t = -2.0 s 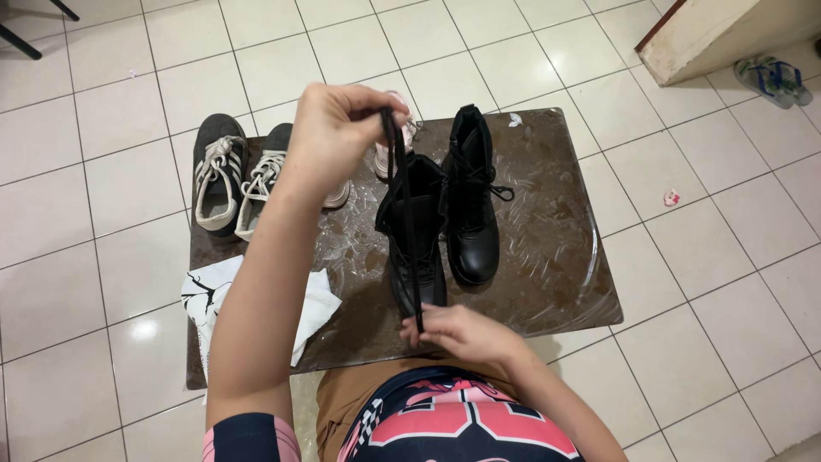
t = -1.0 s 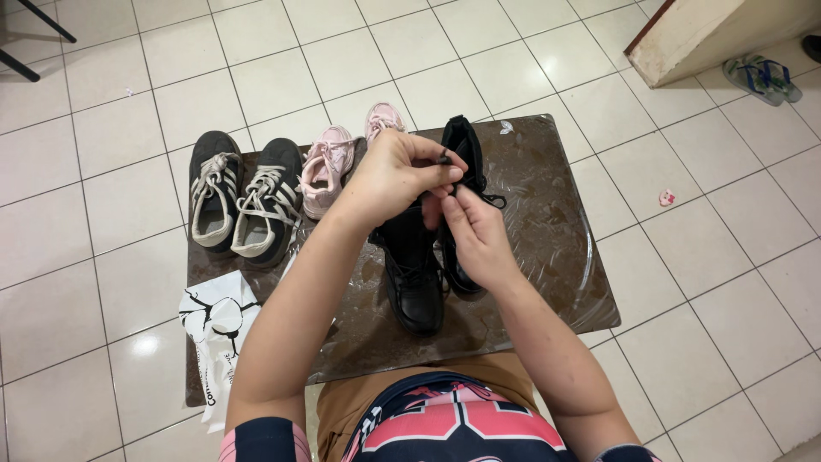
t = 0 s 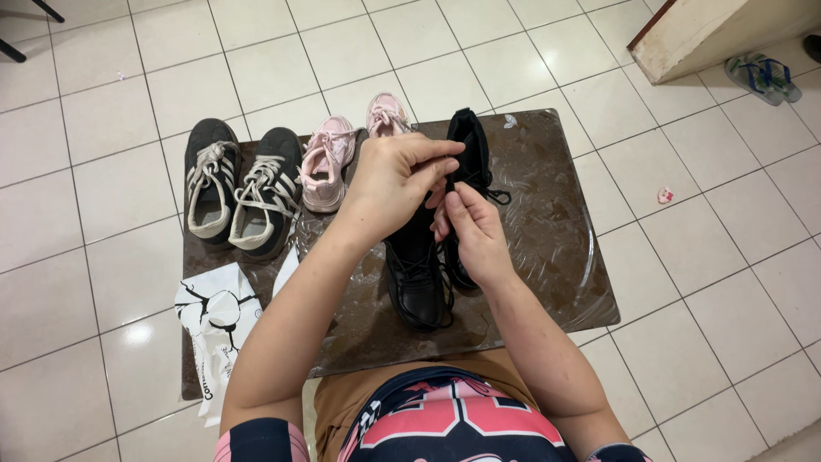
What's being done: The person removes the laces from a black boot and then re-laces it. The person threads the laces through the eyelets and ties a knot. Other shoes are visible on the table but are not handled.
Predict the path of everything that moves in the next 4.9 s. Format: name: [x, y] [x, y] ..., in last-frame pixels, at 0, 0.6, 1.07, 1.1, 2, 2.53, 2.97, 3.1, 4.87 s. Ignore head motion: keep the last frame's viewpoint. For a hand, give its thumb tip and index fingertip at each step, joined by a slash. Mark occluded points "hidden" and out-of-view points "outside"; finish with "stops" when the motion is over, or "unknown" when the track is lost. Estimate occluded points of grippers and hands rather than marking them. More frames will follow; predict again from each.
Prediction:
black shoelace: [445, 276] [446, 274] [449, 281] [449, 281] [453, 286] [453, 282] [447, 281] [424, 218] [571, 360]
left hand: [450, 163]/[461, 147] [447, 151]/[450, 138] [455, 182]/[458, 180] [455, 184]/[459, 180] [448, 191]/[453, 159] [448, 198]/[451, 182] [427, 145]/[428, 142] [411, 115]/[412, 114] [413, 274]/[419, 263]
right hand: [451, 192]/[433, 205] [445, 205]/[421, 211] [453, 199]/[433, 190] [453, 199]/[434, 194] [455, 203]/[439, 213] [454, 203]/[444, 216] [431, 218]/[419, 228] [425, 231]/[417, 244] [788, 411]/[760, 421]

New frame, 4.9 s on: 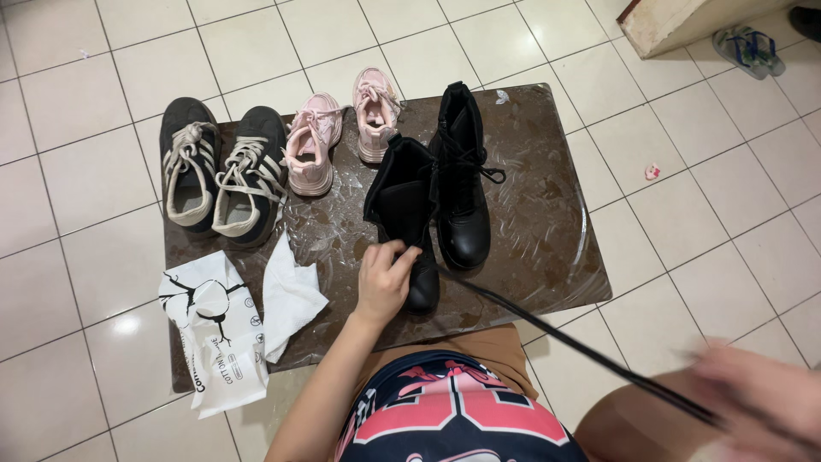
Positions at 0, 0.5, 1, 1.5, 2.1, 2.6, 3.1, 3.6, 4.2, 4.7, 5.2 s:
black shoelace: [577, 346] [455, 292] [421, 279] [429, 284] [477, 298] [475, 288] [472, 297] [412, 279] [416, 296] [419, 328] [428, 340]
left hand: [411, 259]/[417, 248] [414, 270]/[420, 260] [414, 280]/[421, 268] [402, 277]/[406, 270] [405, 243]/[411, 259] [401, 246]/[408, 255] [413, 270]/[420, 271] [414, 287]/[417, 301] [415, 304]/[414, 310] [398, 309]/[402, 316] [410, 313]/[411, 319]
right hand: [802, 397]/[772, 407] [463, 291]/[455, 286] [414, 255]/[414, 255] [416, 258]/[415, 254] [409, 261]/[405, 262] [421, 273]/[418, 272] [410, 253]/[398, 263] [413, 245]/[405, 261] [419, 248]/[413, 264] [422, 235]/[421, 252] [423, 247]/[416, 260]

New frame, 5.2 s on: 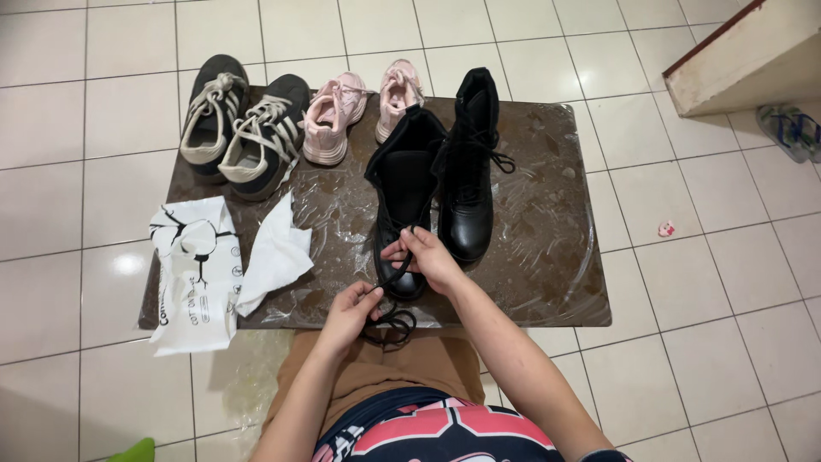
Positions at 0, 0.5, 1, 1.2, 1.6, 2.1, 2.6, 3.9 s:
black shoelace: [391, 321] [379, 320] [312, 261] [322, 266] [341, 276] [313, 272] [297, 284] [312, 284]
left hand: [381, 292]/[381, 299] [369, 284]/[365, 297] [292, 226]/[287, 239] [314, 237]/[308, 245] [343, 244]/[331, 248] [284, 251]/[275, 251] [271, 302]/[262, 303] [286, 313]/[282, 328]

